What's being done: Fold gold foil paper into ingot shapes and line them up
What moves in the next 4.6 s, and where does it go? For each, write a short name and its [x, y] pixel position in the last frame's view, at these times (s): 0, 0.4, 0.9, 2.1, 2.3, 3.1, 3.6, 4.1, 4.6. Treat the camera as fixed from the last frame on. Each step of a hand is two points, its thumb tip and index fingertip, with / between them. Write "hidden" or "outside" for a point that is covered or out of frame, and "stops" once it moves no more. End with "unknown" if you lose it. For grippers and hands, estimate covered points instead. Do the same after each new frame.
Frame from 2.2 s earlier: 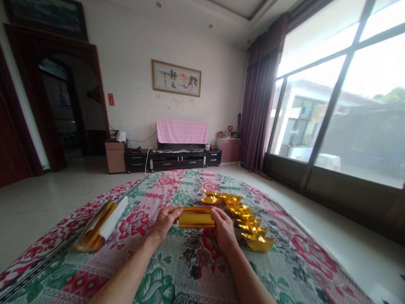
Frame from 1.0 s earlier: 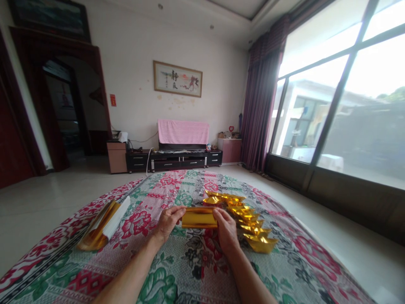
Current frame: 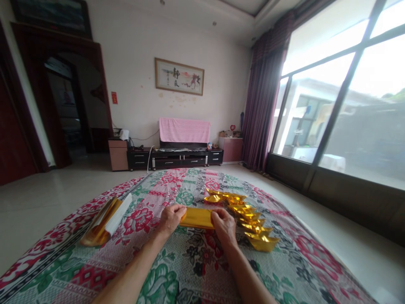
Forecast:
gold foil paper sheet: [197, 218] [197, 224] stops
left hand: [185, 209]/[187, 210] [183, 214]/[184, 218] [183, 216]/[184, 219] [183, 216]/[183, 217] [184, 216]/[185, 213] [191, 221]/[191, 224] [194, 231]/[191, 222] [193, 231]/[192, 222] [197, 233]/[192, 222]
right hand: [214, 213]/[212, 214] [214, 218]/[210, 219] [213, 222]/[211, 225] [213, 221]/[212, 225] [213, 222]/[211, 219] [204, 227]/[205, 226] [204, 233]/[204, 227] [210, 233]/[203, 226] [208, 234]/[204, 227]

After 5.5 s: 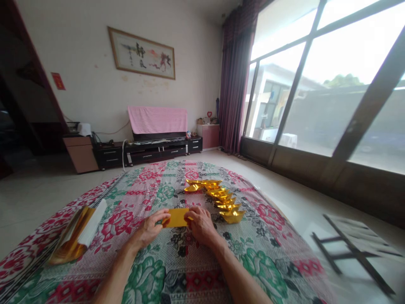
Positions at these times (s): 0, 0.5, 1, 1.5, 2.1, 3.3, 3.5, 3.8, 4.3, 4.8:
left hand: [159, 226]/[171, 217] [158, 233]/[172, 218] [167, 224]/[173, 219] [171, 227]/[175, 221] [169, 219]/[173, 217] [171, 219]/[174, 215] [170, 219]/[173, 214] [170, 219]/[171, 212] [171, 220]/[171, 215] [171, 217]/[173, 209]
right hand: [190, 221]/[185, 219] [195, 221]/[187, 220] [188, 224]/[186, 220] [187, 221]/[184, 223] [191, 213]/[189, 217] [192, 214]/[191, 215] [192, 215]/[191, 215] [192, 218]/[193, 217] [191, 218]/[191, 218] [192, 212]/[192, 214]

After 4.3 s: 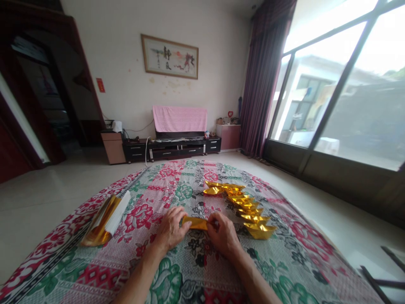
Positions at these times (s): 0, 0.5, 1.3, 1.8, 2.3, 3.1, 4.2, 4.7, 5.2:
gold foil paper sheet: [197, 223] [199, 218] [200, 211] [196, 214] [198, 210] [197, 211] [198, 213] stops
left hand: [188, 222]/[189, 217] [190, 220]/[191, 211] [183, 207]/[181, 204] [185, 210]/[185, 207] [184, 210]/[184, 206] [184, 210]/[185, 207] [187, 212]/[189, 210] stops
right hand: [211, 224]/[210, 224] [212, 218]/[211, 220] [213, 214]/[214, 216] [209, 218]/[209, 219] [208, 217]/[214, 201] [210, 216]/[207, 212] [210, 216]/[205, 214] [210, 215]/[208, 213] [212, 214]/[210, 211]

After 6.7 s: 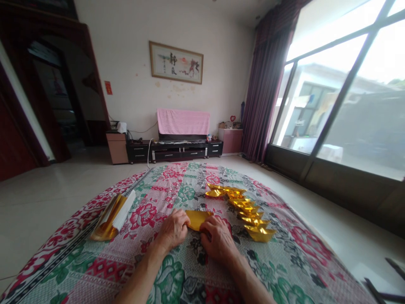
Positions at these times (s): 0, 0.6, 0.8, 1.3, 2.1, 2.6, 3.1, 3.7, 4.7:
left hand: [183, 226]/[191, 226] [196, 226]/[193, 225] [196, 228]/[194, 223] [189, 228]/[192, 219] [181, 227]/[189, 216] [180, 229]/[189, 213] [185, 232]/[197, 225] [191, 225]/[194, 226] [189, 219]/[192, 220]
right hand: [206, 235]/[201, 230] [204, 227]/[202, 231] [205, 226]/[201, 228] [212, 227]/[207, 225] [216, 229]/[209, 221] [209, 238]/[200, 233] [210, 236]/[203, 232] [208, 227]/[202, 227] [211, 221]/[208, 222]

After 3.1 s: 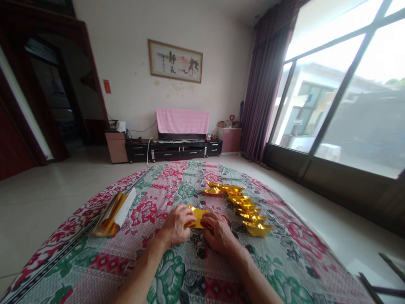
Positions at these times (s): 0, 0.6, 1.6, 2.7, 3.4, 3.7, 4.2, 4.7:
left hand: [185, 227]/[197, 221] [191, 221]/[194, 221] [188, 215]/[191, 216] [187, 216]/[193, 211] [188, 216]/[192, 208] stops
right hand: [209, 231]/[202, 227] [208, 222]/[202, 222] [210, 217]/[207, 218] [210, 217]/[209, 220] [210, 217]/[209, 220] [210, 216]/[209, 220] [210, 216]/[209, 220] [212, 217]/[208, 216]

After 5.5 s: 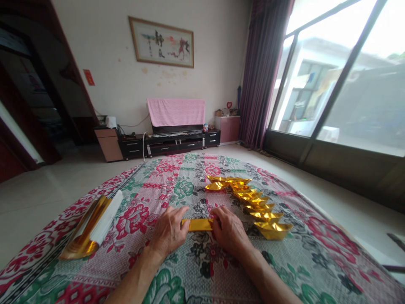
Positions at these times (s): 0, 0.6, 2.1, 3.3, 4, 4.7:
left hand: [187, 220]/[190, 208] [187, 220]/[190, 209] [187, 221]/[189, 213] [182, 220]/[187, 224] [195, 225]/[188, 224] [193, 217]/[187, 221]
right hand: [216, 219]/[212, 217] [216, 218]/[212, 214] [207, 226]/[210, 225] [213, 223]/[211, 225] stops

